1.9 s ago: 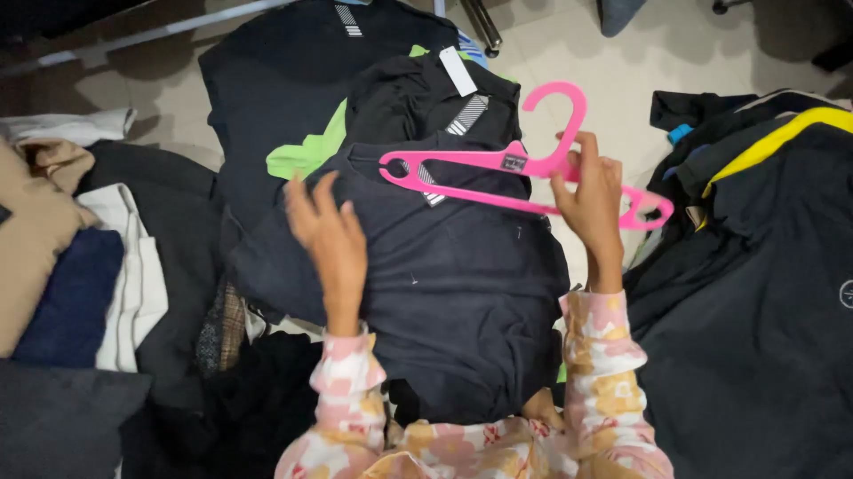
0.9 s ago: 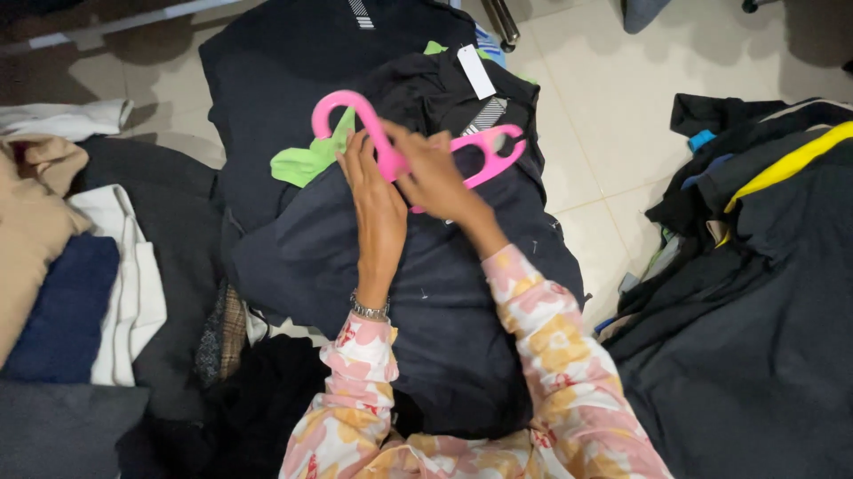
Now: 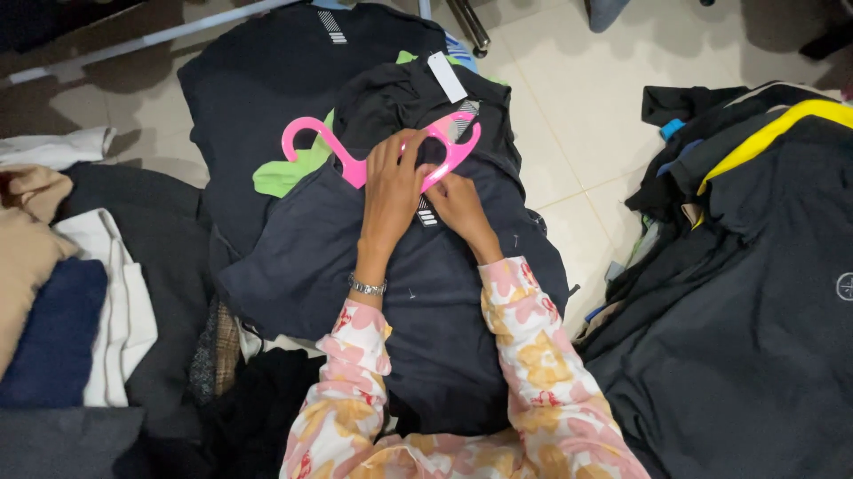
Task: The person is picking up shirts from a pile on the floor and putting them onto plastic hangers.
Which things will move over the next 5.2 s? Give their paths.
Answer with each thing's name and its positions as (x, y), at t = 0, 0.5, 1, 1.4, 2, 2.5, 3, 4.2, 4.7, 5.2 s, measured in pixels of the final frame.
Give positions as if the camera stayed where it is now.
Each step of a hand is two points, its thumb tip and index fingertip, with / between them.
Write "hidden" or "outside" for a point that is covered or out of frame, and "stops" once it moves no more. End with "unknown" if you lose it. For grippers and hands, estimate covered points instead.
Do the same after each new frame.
pink plastic hanger: (360, 173) (345, 173) (342, 169) (375, 171) (415, 146) (409, 151) (414, 148) (461, 146) (646, 196) outside
dark navy T-shirt: (416, 299) (415, 296) (415, 293) (419, 295) (422, 292) (412, 281) (419, 280) (458, 285) (592, 336) outside
left hand: (427, 163)/(425, 130) (389, 173)/(416, 146) (383, 169)/(414, 146) (423, 183)/(450, 176) (444, 145)/(452, 138) (322, 175)/(322, 174) (391, 167)/(373, 141) (413, 169)/(378, 133) (536, 201)/(518, 191) outside
right hand: (426, 187)/(425, 184) (461, 175)/(468, 167) (477, 162)/(481, 160) (489, 153)/(497, 149) (499, 152)/(507, 127) (441, 158)/(429, 136) (444, 160)/(438, 135) (532, 150)/(530, 137) (783, 225)/(818, 225) outside

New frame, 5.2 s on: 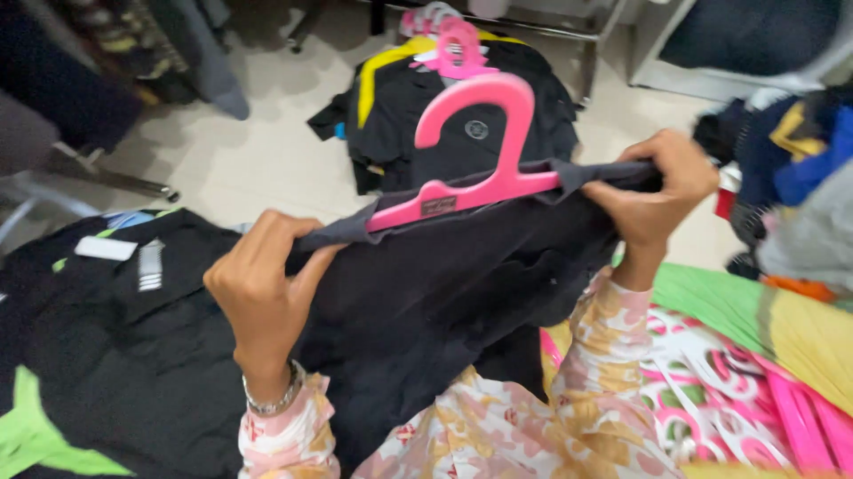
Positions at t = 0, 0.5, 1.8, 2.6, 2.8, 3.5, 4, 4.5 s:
pink plastic hanger: (469, 196) (587, 110) (447, 55) stops
dark navy T-shirt: (446, 306) (549, 239) (452, 167) (447, 182) (444, 197) (456, 188) (465, 171) (469, 162)
left hand: (341, 237)/(316, 233) (471, 133)/(449, 125) (399, 66)/(394, 64) (415, 244)/(391, 219) (398, 261)/(377, 257) (375, 266)/(373, 265) (442, 245)/(422, 215) (514, 249)/(513, 219)
right hand: (579, 172)/(623, 163) (704, 110)/(771, 96) (518, 50)/(520, 47) (521, 234)/(548, 227) (522, 245)/(536, 253) (566, 252)/(566, 268) (555, 247)/(582, 224) (553, 267)/(553, 251)

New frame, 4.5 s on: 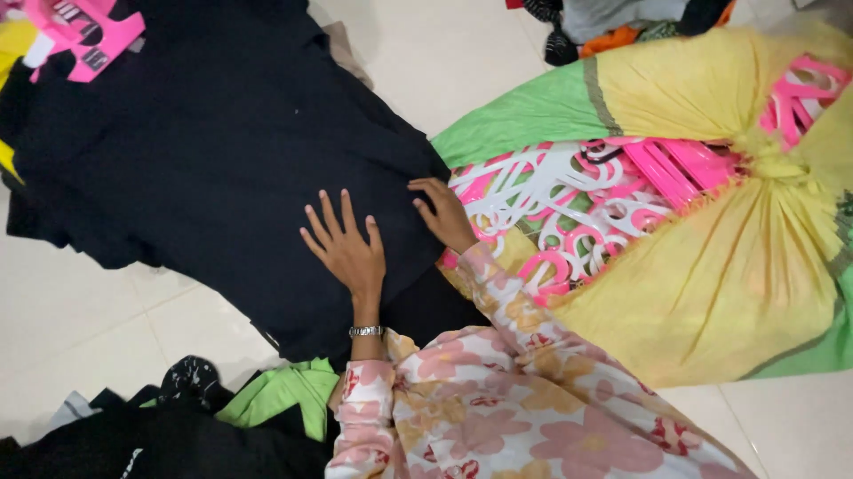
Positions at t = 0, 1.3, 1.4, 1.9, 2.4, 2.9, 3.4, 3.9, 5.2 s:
white plastic hanger: hidden (560, 199) (549, 207) (474, 195) (441, 226) (390, 197) (427, 235) (376, 279) outside
left hand: (370, 218)/(346, 192) (448, 245)/(450, 243) (449, 243)/(451, 228) (440, 243)/(442, 230) (419, 236)/(430, 212) (395, 237)/(390, 227) (356, 288)/(363, 282) (309, 368)/(311, 360) outside
right hand: (415, 201)/(404, 188) (543, 243)/(530, 227) (538, 244)/(522, 229) (429, 253)/(421, 247) (413, 272)/(404, 276) (458, 220)/(440, 219) (462, 208)/(467, 222) (389, 250)/(411, 252) outside

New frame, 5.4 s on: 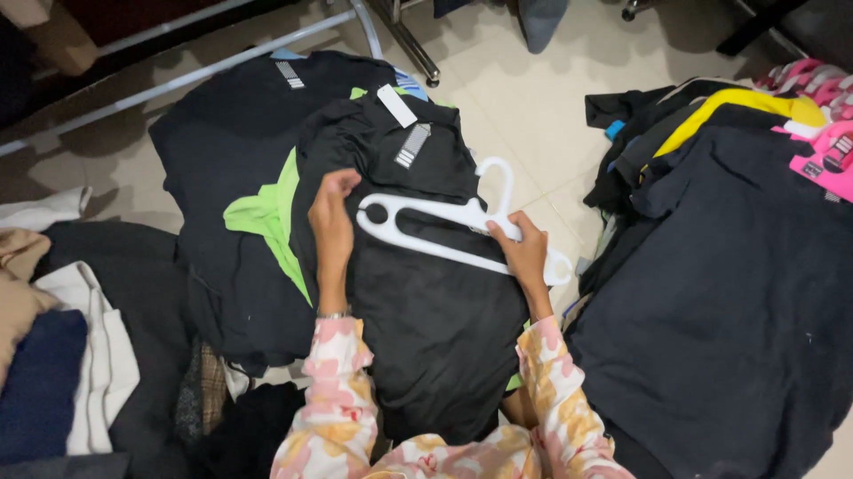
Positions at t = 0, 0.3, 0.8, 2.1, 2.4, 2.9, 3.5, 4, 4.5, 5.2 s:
white plastic hanger: (473, 224) (500, 190) (455, 166) (398, 169) (366, 139) (367, 142) (379, 153) (408, 159) (443, 148) (424, 131)
black T-shirt with CHINA print: (426, 299) (426, 299) (409, 250) (378, 282) (358, 289) (373, 286) (394, 285) (409, 279) (405, 278) (371, 253)
left hand: (332, 182)/(358, 178) (387, 166)/(386, 155) (375, 157)/(382, 112) (366, 171)/(351, 172) (329, 154)/(322, 160) (328, 155)/(320, 157) (338, 158)/(329, 157) (367, 162)/(358, 156) (298, 147)/(304, 158) (208, 162)/(205, 167)
right hand: (489, 224)/(504, 228) (511, 194)/(534, 199) (458, 169)/(483, 166) (395, 168)/(417, 159) (435, 175)/(442, 177) (418, 185)/(431, 183) (468, 184)/(482, 153) (488, 172)/(474, 137) (463, 154)/(466, 153) (429, 134)/(454, 140)

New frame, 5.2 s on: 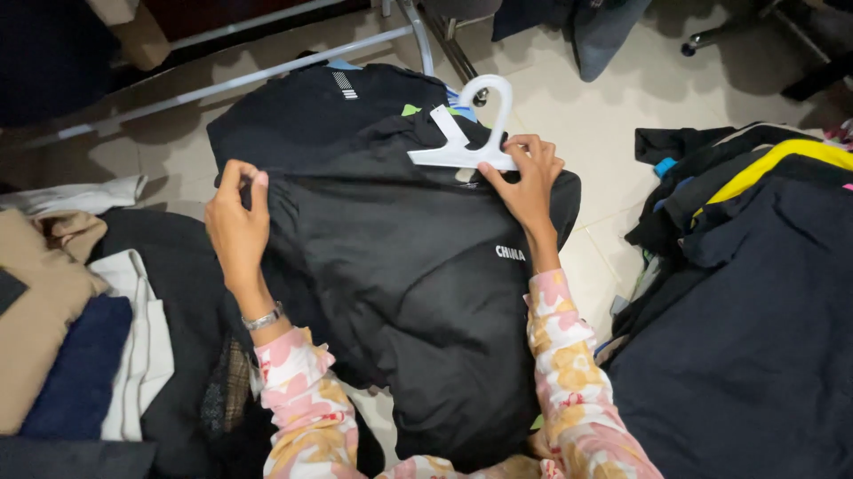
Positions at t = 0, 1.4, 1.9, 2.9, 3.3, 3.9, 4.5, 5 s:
white plastic hanger: (473, 158) (429, 166) (431, 149) (703, 220) outside outside outside outside
black T-shirt with CHINA print: (420, 293) (424, 303) (428, 295) (630, 364) outside outside outside outside
left hand: (262, 176)/(259, 180) (400, 173)/(394, 158) (381, 155)/(362, 151) (683, 225)/(681, 207) outside outside outside outside
right hand: (477, 162)/(502, 169) (497, 175)/(494, 165) (498, 158)/(496, 147) outside outside outside outside outside

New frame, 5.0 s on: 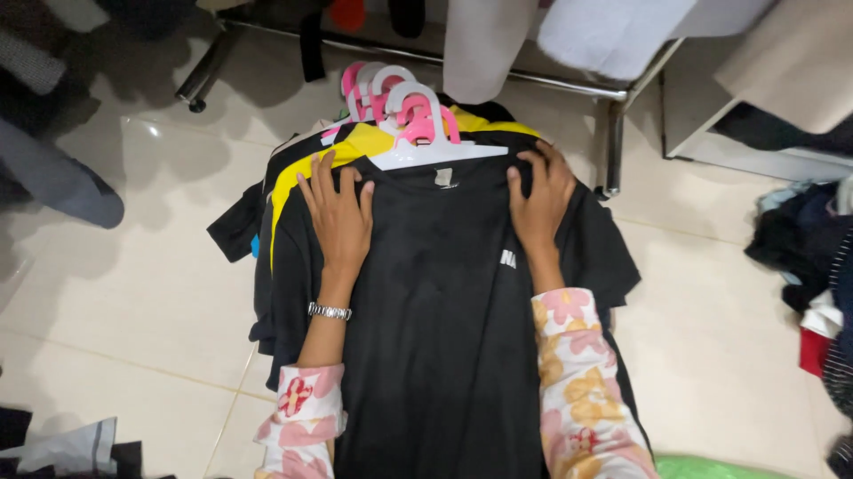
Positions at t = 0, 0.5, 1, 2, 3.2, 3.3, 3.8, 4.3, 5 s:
black T-shirt with CHINA print: (440, 319) (443, 338) (431, 386) (444, 354) (446, 333) stops
left hand: (372, 182)/(358, 181) (404, 314)/(380, 277) outside outside outside outside outside outside outside
right hand: (508, 170)/(519, 155) (502, 302)/(515, 269) (500, 449)/(520, 407) outside/(609, 458) outside outside outside outside outside

